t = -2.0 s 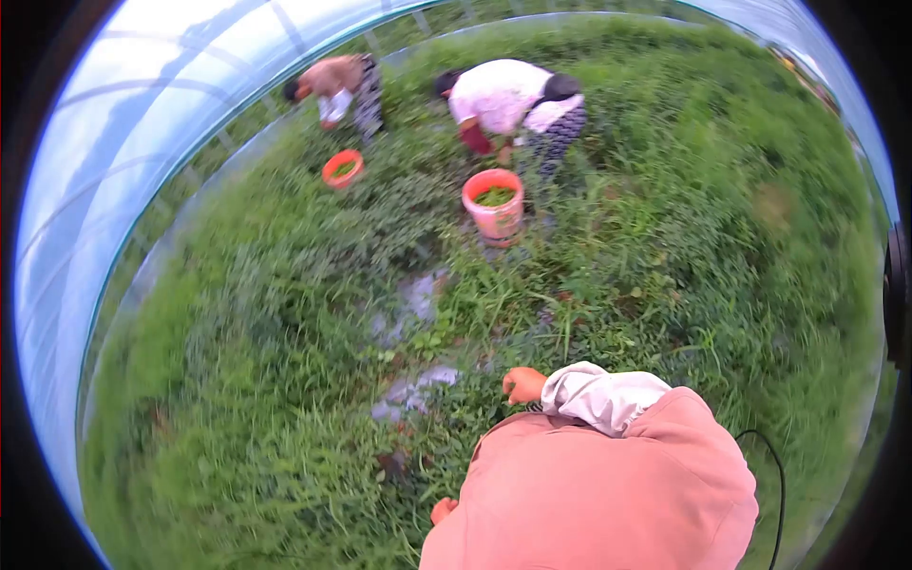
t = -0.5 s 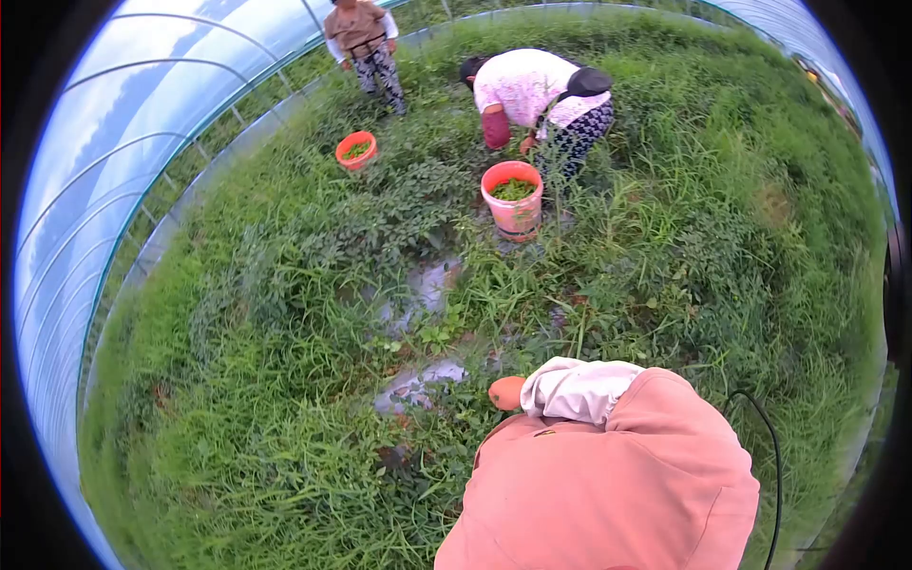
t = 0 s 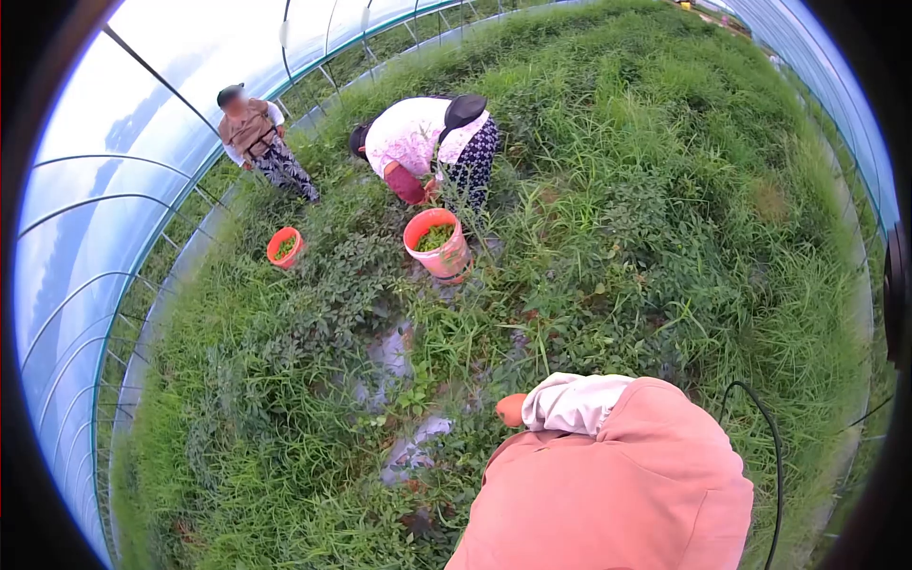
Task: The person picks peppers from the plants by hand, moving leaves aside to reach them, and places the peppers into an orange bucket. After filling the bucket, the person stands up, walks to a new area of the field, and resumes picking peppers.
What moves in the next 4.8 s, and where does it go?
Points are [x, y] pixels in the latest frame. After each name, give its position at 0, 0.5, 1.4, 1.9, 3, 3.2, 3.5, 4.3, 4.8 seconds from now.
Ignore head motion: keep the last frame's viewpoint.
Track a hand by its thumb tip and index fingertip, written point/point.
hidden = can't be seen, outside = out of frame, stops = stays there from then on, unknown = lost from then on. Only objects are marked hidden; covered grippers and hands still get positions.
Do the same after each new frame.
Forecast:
handful of green peppers with leaves: hidden hidden hidden [477, 440] [450, 481] [429, 501] [429, 556] outside [411, 569]
left hand: [465, 506]/[469, 508] [468, 519]/[471, 520] [535, 550]/[534, 557] [520, 554]/[521, 552] [549, 562]/[549, 559] outside outside outside outside
right hand: [511, 419]/[505, 419] [506, 424]/[505, 424] [479, 457]/[479, 457] [485, 447]/[485, 446] [460, 488]/[461, 483] [439, 507]/[439, 504] [435, 563]/[434, 560] outside outside

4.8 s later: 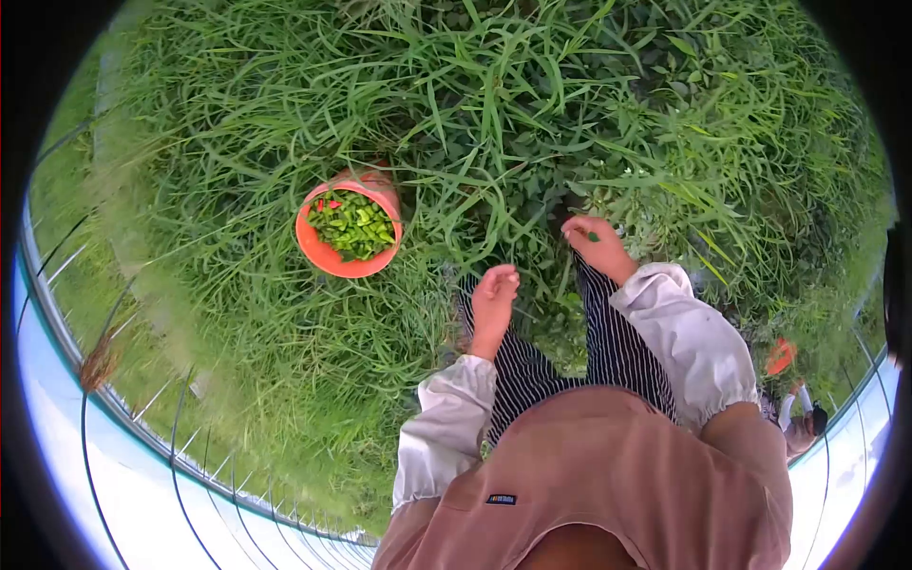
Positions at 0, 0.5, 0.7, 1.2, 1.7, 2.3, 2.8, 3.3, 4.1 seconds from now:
leafy pepper plant: [539, 242] [539, 242] [558, 235] [539, 214] [548, 201] [548, 202] [536, 219] [525, 227] [536, 220]
left hand: [513, 278]/[513, 269] [520, 218]/[505, 203] [550, 237]/[546, 230] [510, 205]/[506, 197] [529, 213]/[526, 201] [531, 210]/[528, 200] [490, 201]/[492, 199] [487, 207]/[482, 202] [525, 213]/[522, 210]
right hand: [569, 231]/[566, 229] [530, 182]/[529, 168] [563, 217]/[560, 204] [514, 184]/[516, 189] [573, 144]/[573, 136] [569, 145]/[577, 137] [524, 207]/[529, 207] [507, 209]/[508, 200] [512, 206]/[509, 200]

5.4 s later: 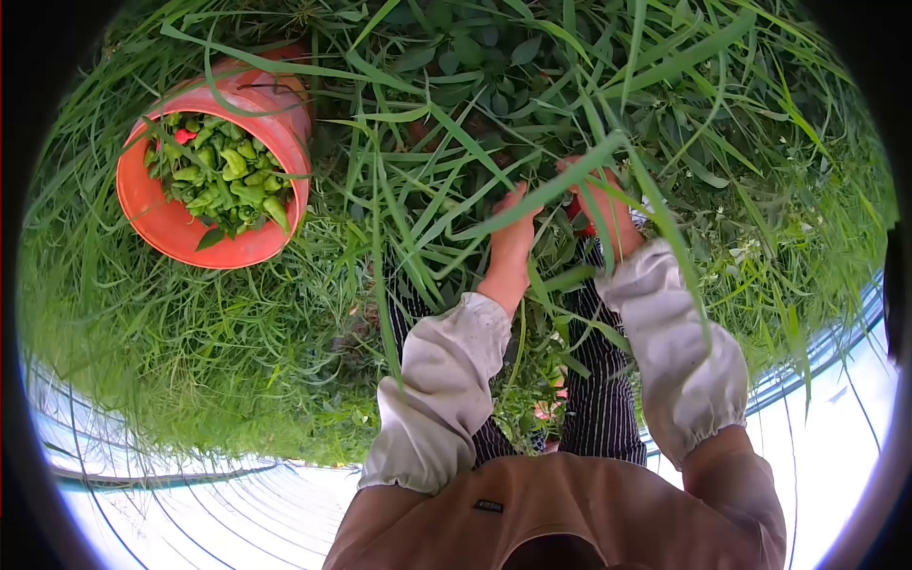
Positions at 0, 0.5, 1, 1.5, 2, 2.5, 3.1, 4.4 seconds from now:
handful of green peppers with leaves: hidden hidden hidden hidden [694, 337] [629, 453] [630, 350] [644, 258]
leafy pepper plant: [549, 192] [553, 193] [580, 214] [634, 225] [619, 207] [587, 194] [556, 166] [551, 167]
left hand: [535, 196]/[533, 188] [521, 182]/[521, 174] [564, 200]/[546, 168] [637, 230]/[624, 217] [620, 213]/[627, 193] [572, 170]/[566, 181] [528, 141]/[524, 171] [536, 145]/[529, 176]
right hand: [555, 173]/[551, 168] [542, 156]/[541, 144] [604, 240]/[590, 223] [617, 278]/[616, 263] [699, 319]/[699, 298] [631, 441]/[621, 418] [636, 334]/[622, 324] [646, 244]/[643, 244]

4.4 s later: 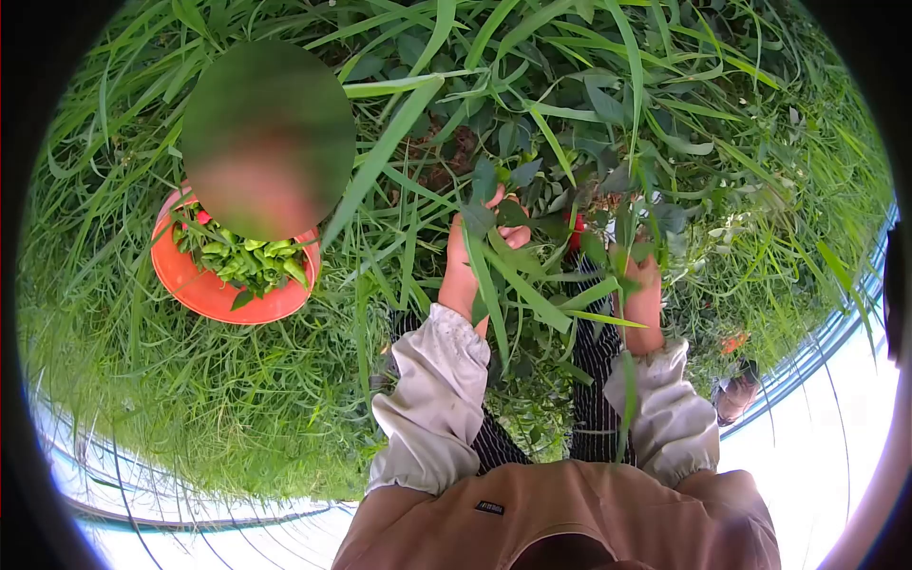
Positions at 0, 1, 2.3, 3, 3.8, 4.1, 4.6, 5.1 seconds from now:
handful of green peppers with leaves: [620, 259] hidden [552, 218] hidden hidden [549, 309] [452, 416] [246, 379]
small light green pepper: hidden hidden hidden [515, 190] [484, 239] [442, 336] [391, 398] hidden
leafy pepper plant: [506, 199] [510, 194] [519, 196] [541, 196] [559, 214] [511, 251] [511, 251] hidden
left hand: [489, 183]/[489, 212] [489, 189]/[488, 219] [501, 208]/[509, 205] [519, 200]/[523, 197] [496, 236]/[487, 224] [426, 318]/[442, 309] [436, 392]/[442, 389] [321, 359]/[303, 342]
right hand: [619, 246]/[617, 247] [576, 171]/[574, 167] [548, 183]/[544, 171] [534, 155]/[543, 149] [567, 247]/[546, 237] [524, 319]/[522, 299] [451, 433]/[455, 415] [231, 412]/[238, 370]

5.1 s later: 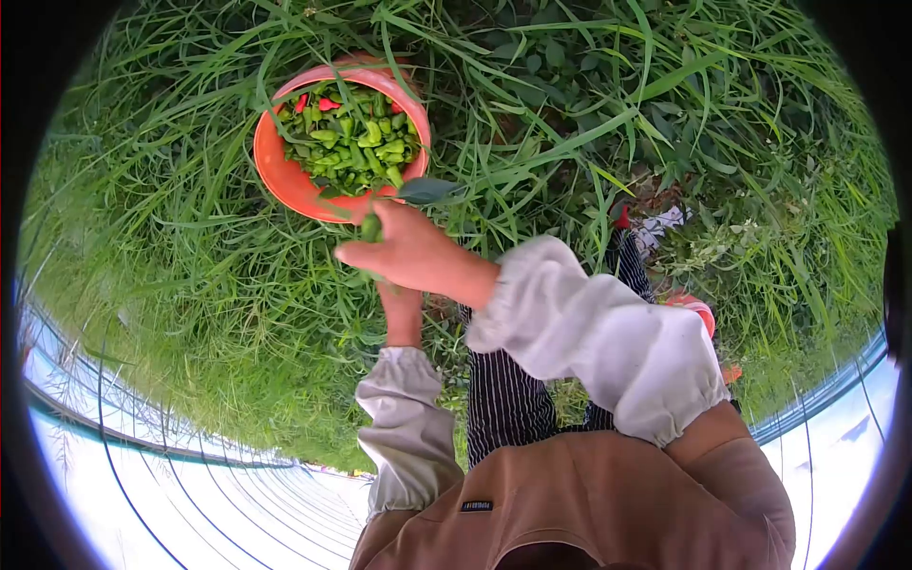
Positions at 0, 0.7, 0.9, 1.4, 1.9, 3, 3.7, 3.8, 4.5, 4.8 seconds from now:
long green pepper: hidden hidden hidden [633, 120] [635, 128] [645, 198] [430, 193] [385, 147] hidden hidden
small green pepper: hidden hidden hidden [600, 131] [623, 148] [615, 200] hidden hidden hidden hidden
leafy pepper branch: hidden [551, 89] [558, 99] [645, 164] [635, 178] [631, 201] [646, 183] [647, 181] hidden hidden
left hand: [414, 252]/[397, 236] [603, 193]/[596, 157] [592, 179]/[587, 157] [612, 151]/[601, 130] [629, 157]/[633, 147] [628, 200]/[640, 189] [640, 204]/[648, 196] [640, 207]/[646, 199] [617, 182]/[612, 170] [598, 147]/[576, 132]
right hand: [346, 254]/[359, 222] [562, 82]/[570, 64] [574, 103]/[579, 88] [646, 152]/[643, 134] [643, 179]/[635, 144] [638, 210]/[636, 185] [441, 213]/[430, 170] [419, 179]/[409, 136] [568, 93]/[575, 83] [619, 138]/[614, 111]

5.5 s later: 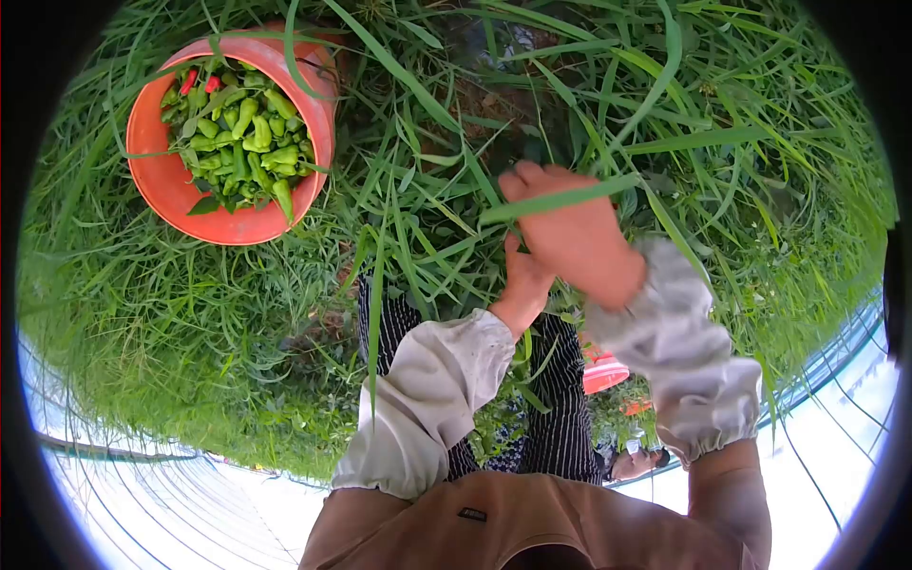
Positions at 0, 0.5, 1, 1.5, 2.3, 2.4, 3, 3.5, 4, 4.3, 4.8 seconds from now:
red pepper: hidden [612, 201] [558, 238] [489, 283] [254, 193] [254, 193] [254, 193] [254, 193] hidden hidden hidden
left hand: [564, 231]/[549, 212] [539, 217]/[531, 213] [526, 220]/[520, 218] [524, 231]/[529, 224] [635, 282]/[647, 248] [636, 274]/[642, 239] [635, 239]/[617, 204] [624, 203]/[608, 177] [581, 186]/[569, 164] [594, 178]/[573, 157] [577, 170]/[550, 151]
right hand: [541, 216]/[526, 188] [504, 298]/[506, 288] [608, 196]/[606, 213] [529, 296]/[530, 268] [600, 211]/[619, 182] [578, 210]/[584, 189] [641, 216]/[610, 189] [626, 177]/[601, 162] [655, 171]/[650, 169] [651, 151]/[654, 157] [663, 163]/[654, 157]

